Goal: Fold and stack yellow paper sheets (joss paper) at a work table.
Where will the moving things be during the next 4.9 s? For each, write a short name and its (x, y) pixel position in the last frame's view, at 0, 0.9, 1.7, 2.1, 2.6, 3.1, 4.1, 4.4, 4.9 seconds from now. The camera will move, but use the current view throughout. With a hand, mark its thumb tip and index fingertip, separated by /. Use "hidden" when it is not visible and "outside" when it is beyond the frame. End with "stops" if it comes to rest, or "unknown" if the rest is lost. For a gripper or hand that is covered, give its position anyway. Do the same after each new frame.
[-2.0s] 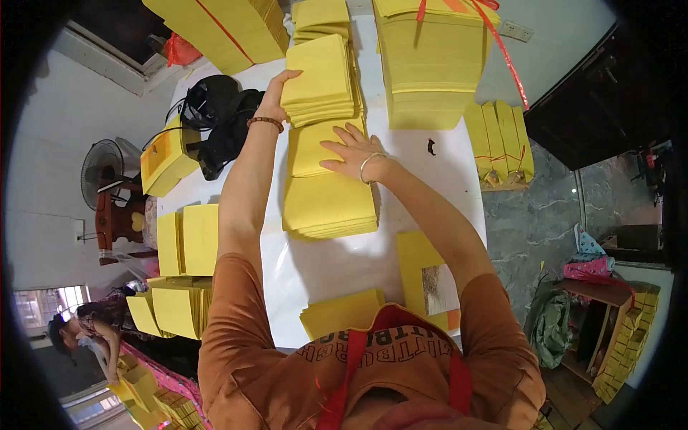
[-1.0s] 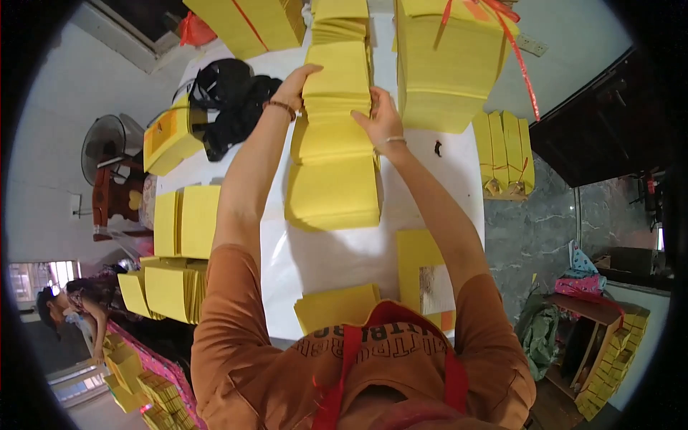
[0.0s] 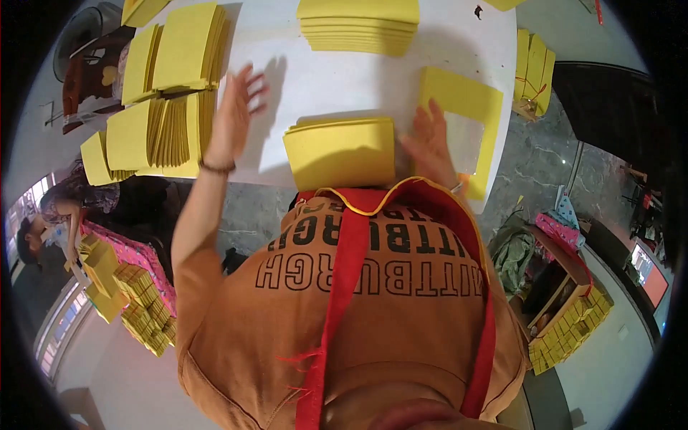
small stack of folded yellow paper: (341, 153) (351, 90) (353, 89) (351, 89) (351, 89) (346, 81) (345, 99) (348, 86) (344, 75)
left hand: (227, 76)/(253, 66) (320, 90)/(298, 71) (337, 109)/(347, 84) (336, 107)/(348, 83) (330, 108)/(345, 87) (332, 98)/(318, 64) (326, 126)/(309, 84) (327, 90)/(305, 64) (315, 67)/(281, 52)
right hand: (405, 133)/(430, 100) (384, 100)/(393, 76) (420, 76)/(406, 70) (399, 117)/(383, 112) (383, 132)/(360, 124) (390, 83)/(398, 74) (368, 118)/(384, 78) (373, 101)/(400, 76) (377, 79)/(397, 57)

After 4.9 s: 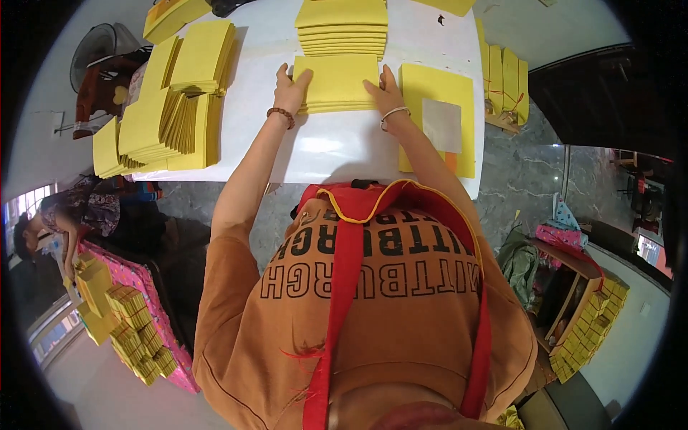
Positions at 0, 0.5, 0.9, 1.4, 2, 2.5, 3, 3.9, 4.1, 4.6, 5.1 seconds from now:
yellow joss paper with silver foil: (439, 119) (439, 119) (439, 119) (439, 119) (438, 108) (440, 105) (439, 104) (440, 102) (433, 99) (441, 105) (438, 130)
left hand: (312, 76)/(282, 67) (279, 63)/(287, 67) (341, 110)/(343, 103) (398, 117)/(400, 107) (421, 156)/(428, 140) (422, 141)/(418, 136) (421, 135)/(416, 132) (411, 131)/(414, 123) (388, 124)/(396, 120) (392, 136)/(406, 118) (405, 127)/(394, 128)
right hand: (365, 82)/(382, 66) (386, 62)/(386, 60) (484, 115)/(477, 105) (464, 133)/(464, 123) (454, 143)/(453, 135) (467, 135)/(454, 136) (468, 133)/(452, 135) (453, 139)/(451, 132) (446, 146)/(450, 133) (465, 141)/(457, 129) (458, 154)/(454, 146)

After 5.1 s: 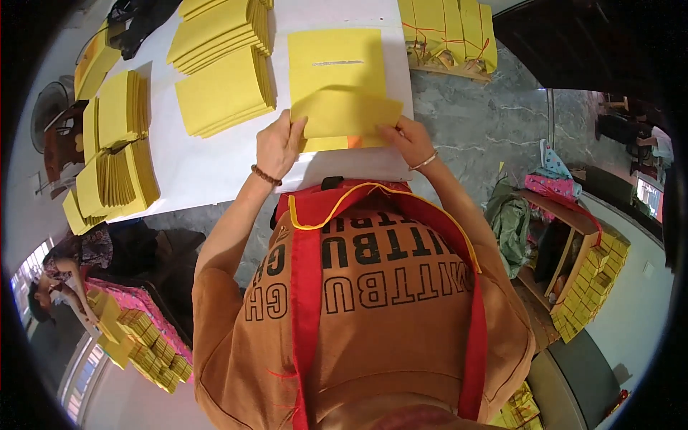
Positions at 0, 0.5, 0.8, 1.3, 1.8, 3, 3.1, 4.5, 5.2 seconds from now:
yellow joss paper with silver foil: (345, 112) (340, 95) (341, 94) (341, 92) (340, 95) (342, 90) (340, 95) (223, 84) (223, 86)
yellow joss paper with silver foil: (337, 47) (337, 47) (337, 47) (337, 47) (337, 47) (337, 47) (337, 47) (337, 47) (340, 86)
left hand: (305, 121)/(296, 124) (304, 94)/(296, 108) (302, 99)/(295, 111) (308, 103)/(298, 75) (358, 113)/(358, 78) (337, 110)/(346, 82) (336, 110)/(346, 81) (230, 117)/(230, 78) (327, 142)/(329, 130)
right hand: (382, 130)/(378, 120) (374, 110)/(380, 92) (375, 104)/(380, 88) (374, 106)/(380, 92) (372, 108)/(378, 89) (422, 86)/(411, 69) (431, 86)/(420, 70) (379, 116)/(377, 104) (380, 110)/(377, 102)

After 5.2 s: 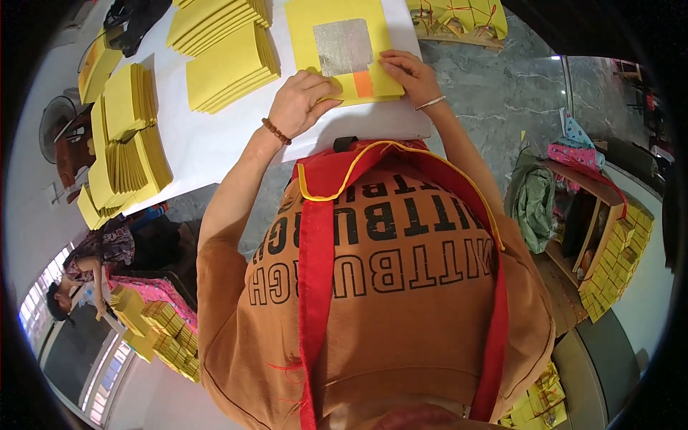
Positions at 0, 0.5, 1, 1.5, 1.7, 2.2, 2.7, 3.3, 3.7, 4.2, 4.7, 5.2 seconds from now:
yellow joss paper with silver foil: (342, 46) (340, 44) (341, 44) (341, 43) (341, 43) (340, 41) (342, 42) (354, 65) (348, 57) stops
left hand: (335, 103)/(335, 91) (332, 89)/(329, 86) (329, 87)/(327, 85) (336, 95)/(346, 83) (339, 108)/(350, 88) (335, 93)/(343, 78) (305, 90)/(314, 67) (310, 78)/(301, 86) (311, 62)/(300, 72) (307, 58)/(293, 52) (362, 71)/(356, 41) (332, 61)/(336, 37)
right hand: (388, 68)/(383, 61) (388, 64)/(382, 58) (388, 61)/(381, 57) (386, 76)/(380, 60) (387, 77)/(382, 59) (393, 78)/(384, 60) (389, 76)/(384, 59) (393, 93)/(385, 76) (385, 66)/(388, 49) (384, 61)/(387, 45) (381, 65)/(385, 50) (342, 99)/(338, 67)

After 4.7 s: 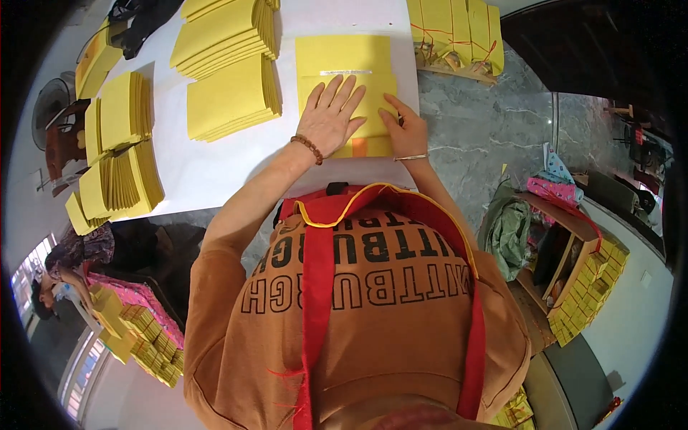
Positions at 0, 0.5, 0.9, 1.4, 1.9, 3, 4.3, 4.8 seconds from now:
yellow joss paper with silver foil: (348, 106) (347, 108) (350, 103) (320, 106) (226, 93) (223, 87) stops
yellow joss paper with silver foil: (344, 54) (344, 54) (344, 54) (344, 54) (344, 54) (346, 101) stops
left hand: (362, 120)/(361, 89) (335, 108)/(343, 83) (342, 144)/(348, 116) (302, 120)/(312, 88) (219, 108)/(232, 83) (328, 158)/(336, 136) (327, 133)/(325, 130) (326, 133)/(324, 131)
right hand: (381, 115)/(386, 99) (339, 145)/(339, 111) (350, 131)/(353, 97) (467, 96)/(454, 75) (432, 100)/(419, 90) (380, 121)/(377, 113) (399, 109)/(382, 109) (403, 108)/(382, 111)

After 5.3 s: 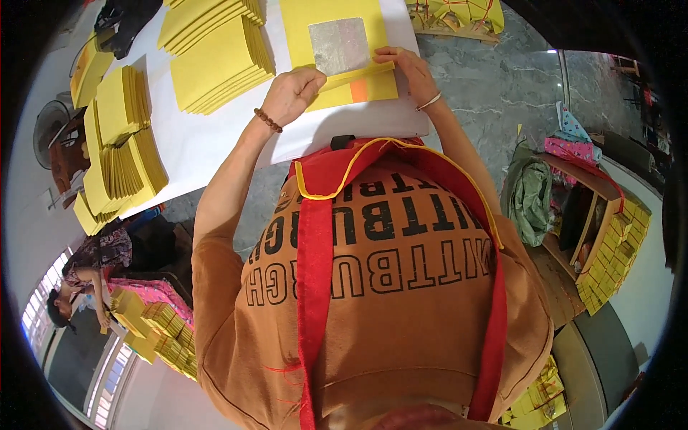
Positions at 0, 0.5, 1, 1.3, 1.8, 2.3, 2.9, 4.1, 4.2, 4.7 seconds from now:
yellow joss paper with silver foil: (338, 44) (336, 38) (341, 71) (341, 55) (339, 53) (339, 52) (337, 49) (332, 57) (321, 55) (198, 68)
left hand: (320, 81)/(319, 81) (310, 91)/(312, 66) (308, 107)/(313, 97) (306, 67)/(295, 77) (305, 61)/(295, 69) (315, 81)/(311, 54) (355, 77)/(353, 49) (348, 78)/(349, 48) (344, 63)/(347, 33) (208, 77)/(212, 53)
right hand: (397, 56)/(379, 57) (383, 69)/(380, 58) (391, 105)/(386, 95) (382, 65)/(386, 65) (379, 58)/(397, 45) (379, 57)/(396, 48) (382, 59)/(398, 47) (396, 31)/(393, 11) (425, 23)/(424, 10) (418, 47)/(414, 39)

